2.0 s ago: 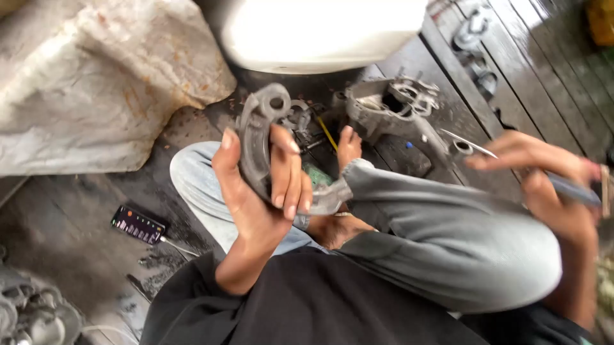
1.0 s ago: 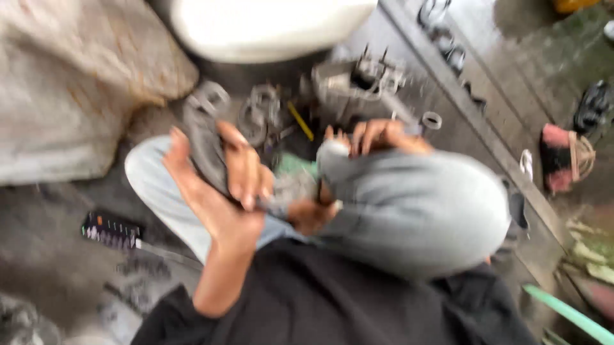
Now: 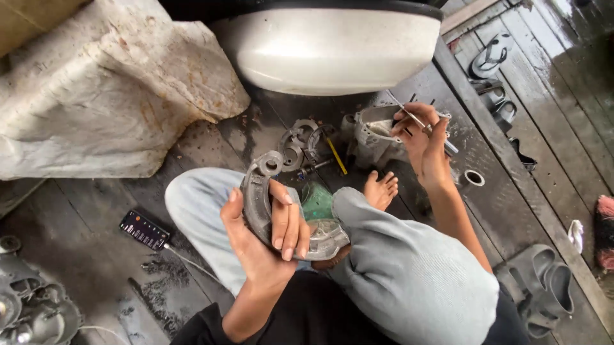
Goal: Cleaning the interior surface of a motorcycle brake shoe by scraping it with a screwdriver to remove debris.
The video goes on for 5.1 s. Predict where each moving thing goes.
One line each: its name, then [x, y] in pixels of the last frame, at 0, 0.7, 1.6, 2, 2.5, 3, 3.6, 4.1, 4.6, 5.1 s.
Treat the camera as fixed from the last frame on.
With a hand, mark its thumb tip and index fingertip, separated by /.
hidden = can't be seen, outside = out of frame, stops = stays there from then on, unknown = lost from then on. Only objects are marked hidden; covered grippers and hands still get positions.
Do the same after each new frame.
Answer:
curved grey metal brake shoe: [259, 218] [290, 212] [304, 181] [300, 196] [300, 194] [297, 194] [297, 204] [295, 205] [284, 219] [286, 213]
screwdriver with blue and amber handle: [427, 127] [398, 232] [384, 231] [366, 215] [366, 215] [353, 208] [354, 212] [356, 213] [364, 205] [344, 217]
left hand: [231, 191]/[281, 202] [275, 181]/[325, 181] [300, 179]/[327, 197] [292, 170]/[323, 194] [291, 168]/[320, 188] [286, 167]/[319, 181] [274, 181]/[320, 191] [270, 192]/[314, 191] [261, 195]/[307, 205] [264, 195]/[311, 197]
right hand: [447, 121]/[406, 108] [371, 248]/[360, 214] [357, 216]/[357, 207] [343, 206]/[342, 187] [339, 213]/[339, 189] [332, 195]/[330, 185] [342, 197]/[334, 182] [340, 202]/[329, 185] [348, 199]/[330, 192] [327, 207]/[315, 192]

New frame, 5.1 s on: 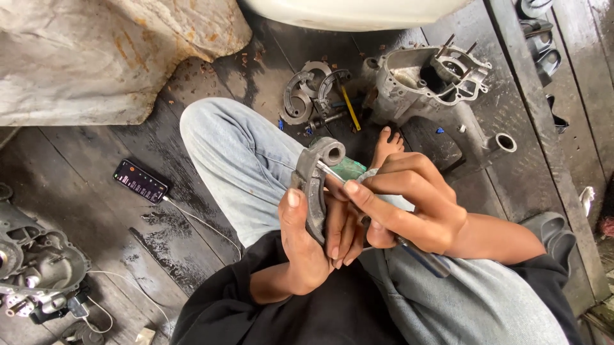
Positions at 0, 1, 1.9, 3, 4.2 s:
screwdriver with blue and amber handle: [386, 222] [419, 218] [405, 233] [408, 239] [424, 220]
left hand: [289, 190]/[345, 194] [302, 177]/[350, 204] [299, 179]/[340, 201] [298, 180]/[332, 210] [293, 179]/[338, 205]
right hand: [365, 209]/[350, 188] [395, 208]/[367, 202] [370, 236]/[376, 212] [374, 232]/[377, 218] [403, 217]/[377, 215]

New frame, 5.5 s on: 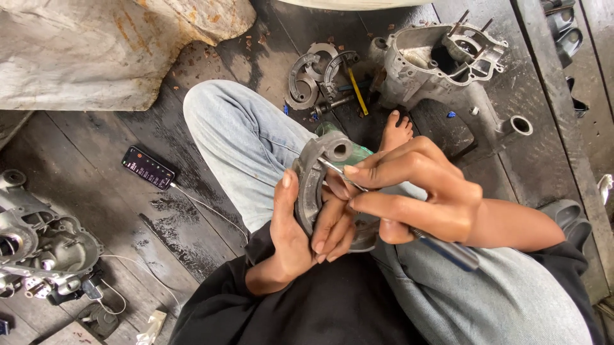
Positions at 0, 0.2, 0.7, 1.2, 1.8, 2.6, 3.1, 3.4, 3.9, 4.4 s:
curved grey metal brake shoe: [309, 203] [311, 205] [311, 205] [325, 255] [323, 213] [299, 156] [313, 206] [317, 198] [318, 196] [322, 204]
screwdriver with blue and amber handle: [401, 217] [394, 217] [411, 211] [570, 226] [538, 198] [459, 163] [427, 225] [445, 236] [453, 249] [456, 254]
left hand: [281, 170]/[342, 195] [277, 176]/[348, 192] [280, 172]/[348, 197] [292, 247]/[362, 263] [295, 193]/[361, 209] [277, 131]/[326, 138] [290, 191]/[348, 198] [300, 197]/[351, 199] [325, 206]/[357, 196] [350, 216]/[357, 169]
right hand: [372, 237]/[356, 199] [371, 231]/[354, 199] [386, 211]/[373, 198] outside/[553, 207] outside/[536, 184] [433, 163]/[440, 119] [394, 221]/[395, 205] [401, 258]/[400, 211] [408, 257]/[401, 222] [390, 240]/[408, 224]

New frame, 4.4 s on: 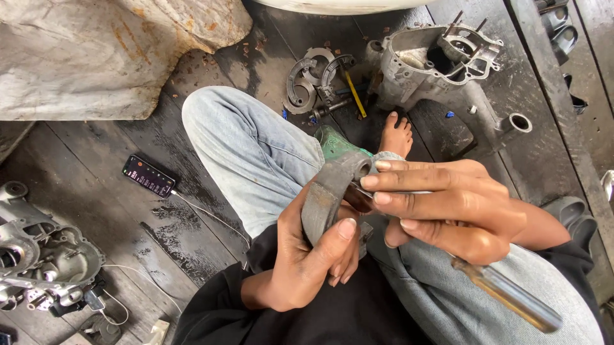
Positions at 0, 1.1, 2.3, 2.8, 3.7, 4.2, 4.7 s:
curved grey metal brake shoe: [319, 211] [327, 215] [323, 207] [323, 203] [324, 202] [315, 195] [326, 194]
screwdriver with blue and amber handle: [453, 259] [474, 256] [471, 243] [465, 243] [468, 238] [470, 246] [467, 246]
left hand: [347, 222]/[354, 176] [349, 228]/[350, 172] [349, 213]/[364, 184] [348, 213]/[360, 178] [348, 213]/[360, 184] [323, 203]/[347, 218] [331, 202]/[359, 221]
right hand: [388, 245]/[405, 229] [412, 238]/[397, 209] [399, 222]/[431, 219] [394, 220]/[422, 215] [394, 213]/[413, 208] [398, 240]/[427, 227] [387, 227]/[396, 213]

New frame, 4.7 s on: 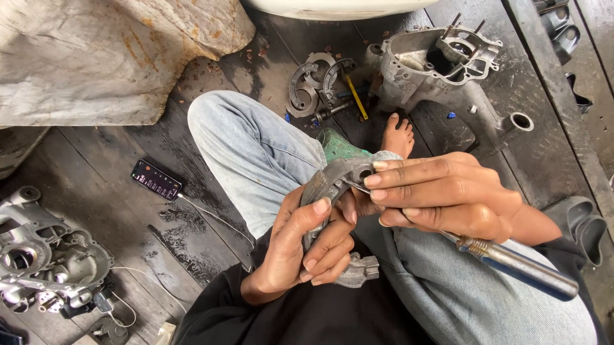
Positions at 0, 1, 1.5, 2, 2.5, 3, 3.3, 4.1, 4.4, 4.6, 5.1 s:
curved grey metal brake shoe: [319, 192] [330, 232] [336, 231] [331, 235] [329, 236] [339, 222] [332, 227] [328, 229] [330, 229] [330, 229] [331, 223]
screwdriver with blue and amber handle: [457, 240] [437, 233] [428, 233] [405, 235] [416, 223] [409, 223] [437, 207] [449, 187] [451, 191] [451, 188] [450, 175]
left hand: [324, 199]/[351, 217] [317, 198]/[356, 208] [321, 195]/[370, 168] [304, 184]/[349, 259] [304, 184]/[385, 201] [315, 192]/[364, 177] [318, 195]/[363, 182] [317, 196]/[354, 206] [318, 198]/[360, 180] [316, 196]/[361, 179] [322, 190]/[356, 201]
right hand: [380, 224]/[387, 209] [352, 210]/[388, 209] [357, 212]/[380, 209] [356, 210]/[381, 208] [352, 201]/[377, 202] [345, 178]/[367, 190] [362, 195]/[396, 195] [373, 190]/[407, 181] [376, 189]/[412, 185] [377, 189]/[412, 179] [380, 175]/[412, 168]

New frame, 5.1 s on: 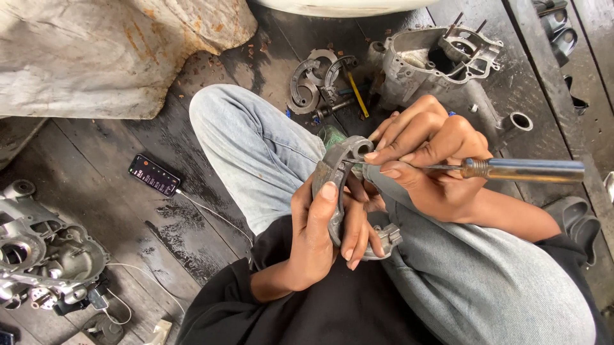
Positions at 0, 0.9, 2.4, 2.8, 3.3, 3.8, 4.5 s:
curved grey metal brake shoe: [336, 216] [329, 214] [324, 210] [322, 212] [322, 214] [324, 213] [315, 212]
screwdriver with blue and amber handle: [459, 168] [446, 160] [445, 170] [449, 169] [459, 168] [460, 179] [460, 206]
left hand: [327, 183]/[361, 195] [314, 177]/[355, 200] [311, 180]/[351, 202] [311, 190]/[347, 204] [312, 193]/[346, 213] [316, 192]/[349, 213] [309, 199]/[341, 216]
right hand: [387, 168]/[419, 161] [372, 171]/[406, 163] [369, 169]/[399, 170] [370, 177]/[406, 172] [381, 178]/[409, 173] [381, 175]/[417, 179] [372, 207]/[412, 200]

